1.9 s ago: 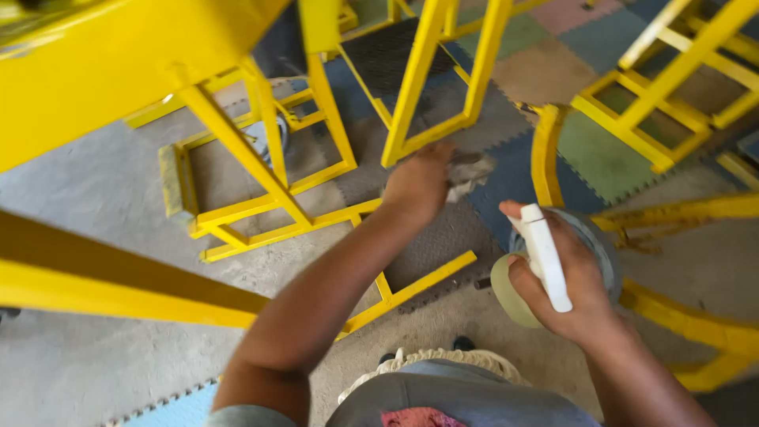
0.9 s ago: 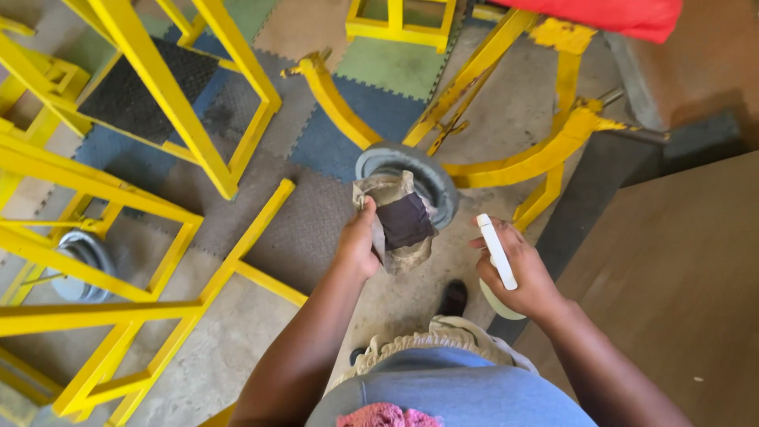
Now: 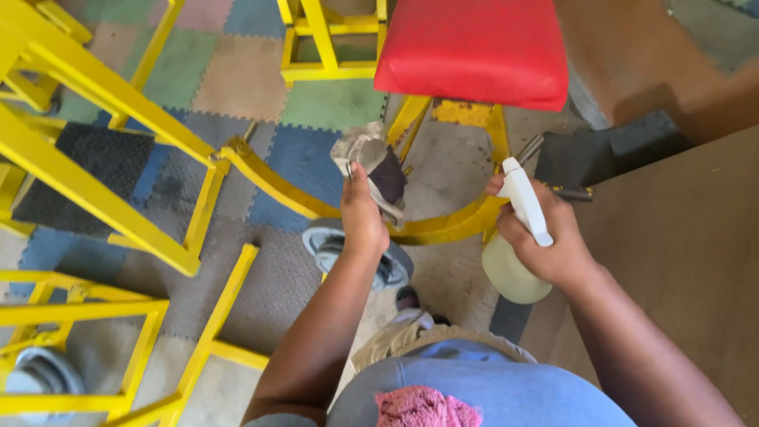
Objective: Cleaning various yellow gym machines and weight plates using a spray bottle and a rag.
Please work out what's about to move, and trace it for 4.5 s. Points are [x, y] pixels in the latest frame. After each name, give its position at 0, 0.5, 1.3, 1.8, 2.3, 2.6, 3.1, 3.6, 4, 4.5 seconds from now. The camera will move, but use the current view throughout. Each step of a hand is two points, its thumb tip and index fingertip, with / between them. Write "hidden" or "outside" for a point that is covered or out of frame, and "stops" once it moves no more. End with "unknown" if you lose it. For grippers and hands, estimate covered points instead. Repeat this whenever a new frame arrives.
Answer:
spray bottle with white trigger head: [519, 243] [512, 220] [584, 166] [588, 158] [500, 164] [469, 182] [438, 191] [448, 180] [461, 172] [450, 173]
round gray rag with beige edge: [374, 172] [406, 89] [421, 80] [524, 72] [507, 65] [507, 65] [486, 40] [439, 57] [528, 81] [523, 41]
left hand: [353, 166]/[358, 167] [439, 109]/[421, 74] [461, 83]/[456, 50] [553, 54]/[535, 13] [528, 201]/[507, 138] [489, 181]/[458, 143] [457, 179]/[424, 142] [467, 173]/[448, 126] [483, 166]/[468, 123] [479, 156]/[454, 129]
right hand: [507, 220]/[498, 186] [495, 209]/[496, 167] [562, 164]/[541, 117] [572, 158]/[549, 116] [468, 165]/[482, 101] [487, 166]/[463, 123] [462, 53]/[452, 39] [416, 85]/[399, 73] [524, 128]/[509, 94] [510, 44]/[507, 27]

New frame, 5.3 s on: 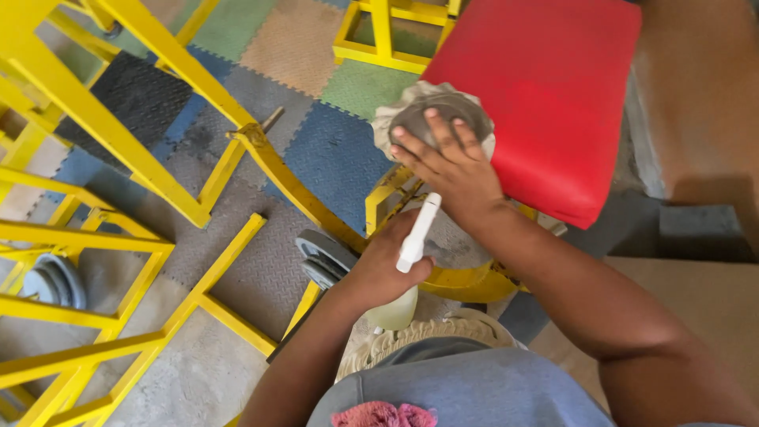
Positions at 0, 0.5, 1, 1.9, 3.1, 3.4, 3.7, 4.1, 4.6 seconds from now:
spray bottle with white trigger head: [403, 268] [411, 284] [383, 314] [334, 350] [445, 365] [457, 358] [459, 356] [422, 352] [381, 335]
round gray rag with beige edge: [433, 127] [547, 258] [503, 276] [512, 321] [529, 297] [509, 279] [504, 284] [502, 303] [421, 274]
left hand: [427, 261]/[423, 208] [434, 297]/[458, 246] [406, 323]/[428, 272] [355, 353]/[370, 312] [456, 377]/[454, 338] [467, 368]/[463, 333] [469, 367]/[461, 331] [440, 343]/[434, 325] [395, 333]/[394, 305]
right hand: [426, 172]/[395, 145] [534, 302]/[514, 264] [469, 265]/[487, 254] [468, 337]/[474, 320] [507, 320]/[508, 316] [504, 293]/[488, 272] [499, 302]/[490, 278] [478, 322]/[476, 299] [410, 293]/[403, 267]

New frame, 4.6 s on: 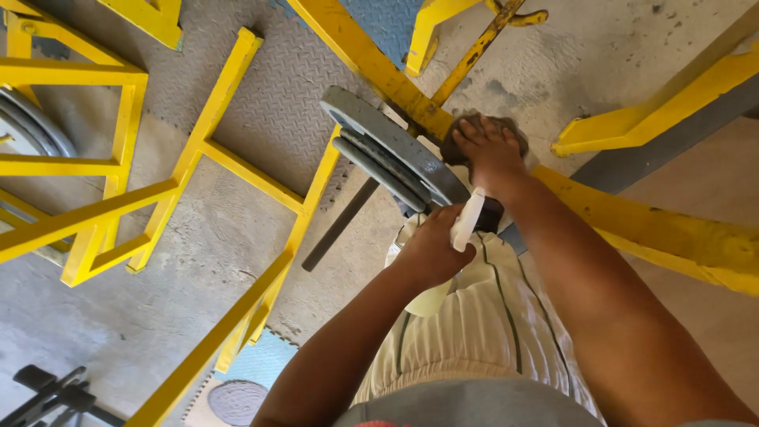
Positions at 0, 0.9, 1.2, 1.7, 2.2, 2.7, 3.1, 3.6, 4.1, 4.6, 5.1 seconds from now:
spray bottle with white trigger head: [448, 251] [509, 277] [541, 281] [507, 263] [489, 260] [470, 258] [479, 263] [514, 266] [523, 276] [511, 292] [492, 285]
round gray rag with beige edge: [485, 142] [715, 190] [740, 173] [685, 192] [538, 172] [472, 132] [549, 154] [615, 182] [675, 185] [579, 167] [586, 175]
left hand: [472, 252]/[462, 205] [541, 285]/[538, 239] [582, 287]/[574, 249] [534, 262]/[512, 215] [513, 262]/[493, 212] [485, 267]/[475, 212] [503, 270]/[494, 212] [537, 273]/[530, 217] [550, 285]/[539, 227] [541, 294]/[523, 238] [514, 288]/[494, 237]
right hand: [468, 172]/[455, 132] [671, 240]/[667, 223] [732, 224]/[705, 174] [645, 254]/[624, 211] [528, 202]/[507, 180] [471, 156]/[463, 107] [524, 142]/[561, 143] [586, 217]/[565, 180] [648, 243]/[636, 206] [571, 217]/[552, 185] [590, 224]/[571, 195]

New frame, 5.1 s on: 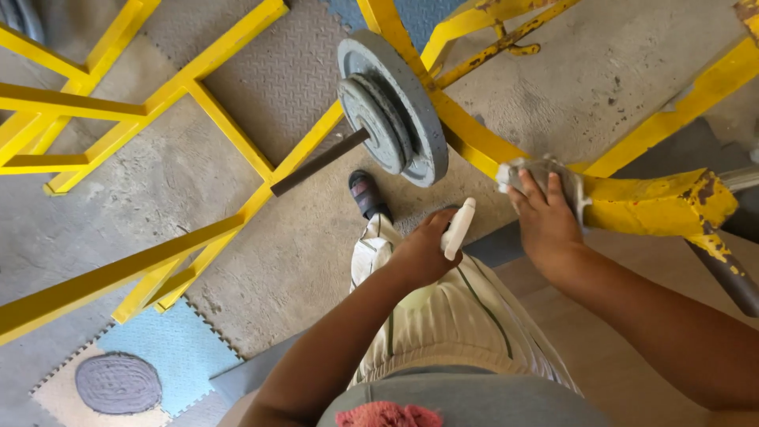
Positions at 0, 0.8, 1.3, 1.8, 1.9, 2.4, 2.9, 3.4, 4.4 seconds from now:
spray bottle with white trigger head: [441, 251] [356, 203] [323, 198] [347, 193] [352, 197] [368, 233] [383, 237] [393, 217] [379, 216]
round gray rag with beige edge: [543, 190] [415, 116] [374, 75] [410, 134] [424, 154] [393, 124] [368, 98] [359, 62] [357, 81]
left hand: [459, 258]/[456, 211] [375, 200]/[369, 159] [342, 197]/[338, 158] [368, 186]/[355, 145] [369, 189]/[357, 153] [378, 215]/[349, 189] [391, 224]/[362, 201] [401, 201]/[379, 173] [387, 201]/[360, 180]
right hand: [534, 231]/[526, 204] [400, 143]/[400, 118] [371, 73]/[374, 49] [418, 160]/[424, 123] [432, 175]/[432, 141] [376, 147]/[373, 133] [367, 129]/[353, 108] [365, 58]/[353, 38] [341, 81]/[318, 66]

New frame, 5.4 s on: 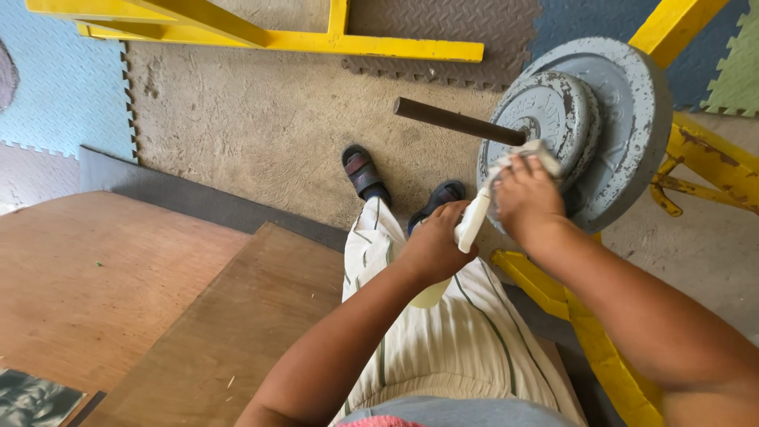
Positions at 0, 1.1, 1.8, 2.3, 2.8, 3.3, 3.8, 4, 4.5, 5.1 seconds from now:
spray bottle with white trigger head: [451, 249] [456, 245] [458, 248] [459, 248] [457, 251] [449, 248] [455, 249] [466, 252] [476, 254] [486, 242]
round gray rag with beige edge: [522, 170] [529, 187] [549, 119] [546, 112] [515, 171] [496, 174] [538, 168] [614, 162] [568, 93] [549, 195]
left hand: [475, 251]/[469, 201] [482, 250]/[482, 197] [482, 252]/[489, 202] [483, 254]/[489, 203] [481, 257]/[483, 205] [471, 252]/[475, 202] [478, 258]/[481, 206] [488, 262]/[493, 210] [496, 265]/[507, 214] [514, 249]/[516, 197]
right hand: [502, 198]/[500, 174] [521, 201]/[506, 180] [536, 120]/[571, 82] [522, 126]/[557, 86] [502, 178]/[508, 153] [472, 192]/[473, 166] [544, 194]/[525, 178] [603, 190]/[624, 158] [573, 89]/[610, 52] [519, 219]/[566, 200]

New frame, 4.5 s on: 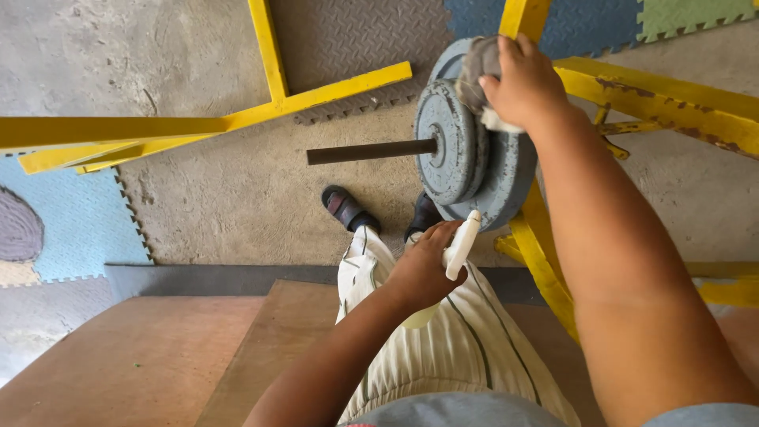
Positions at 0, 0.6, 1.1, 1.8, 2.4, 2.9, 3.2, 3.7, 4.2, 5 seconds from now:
spray bottle with white trigger head: [442, 269] [446, 257] [442, 245] [476, 237] [501, 151] [493, 118] [501, 129] [480, 151] [509, 151] [510, 141]
round gray rag with beige edge: [489, 83] [500, 188] [506, 152] [536, 160] [583, 201] [575, 168] [532, 172] [552, 86] [530, 161] [528, 117]
left hand: [463, 275]/[461, 221] [473, 256]/[463, 204] [473, 251]/[463, 198] [500, 250]/[514, 199] [525, 168]/[537, 141] [516, 136]/[513, 121] [513, 151]/[535, 119] [497, 172]/[514, 134] [520, 173]/[549, 129] [519, 161]/[544, 121]
right hand: [491, 79]/[514, 32] [481, 219]/[517, 189] [499, 180]/[534, 146] [522, 183]/[549, 156] [605, 210]/[601, 198] [595, 171]/[594, 157] [527, 190]/[543, 169] [542, 103]/[569, 73] [519, 177]/[521, 156] [522, 136]/[532, 122]

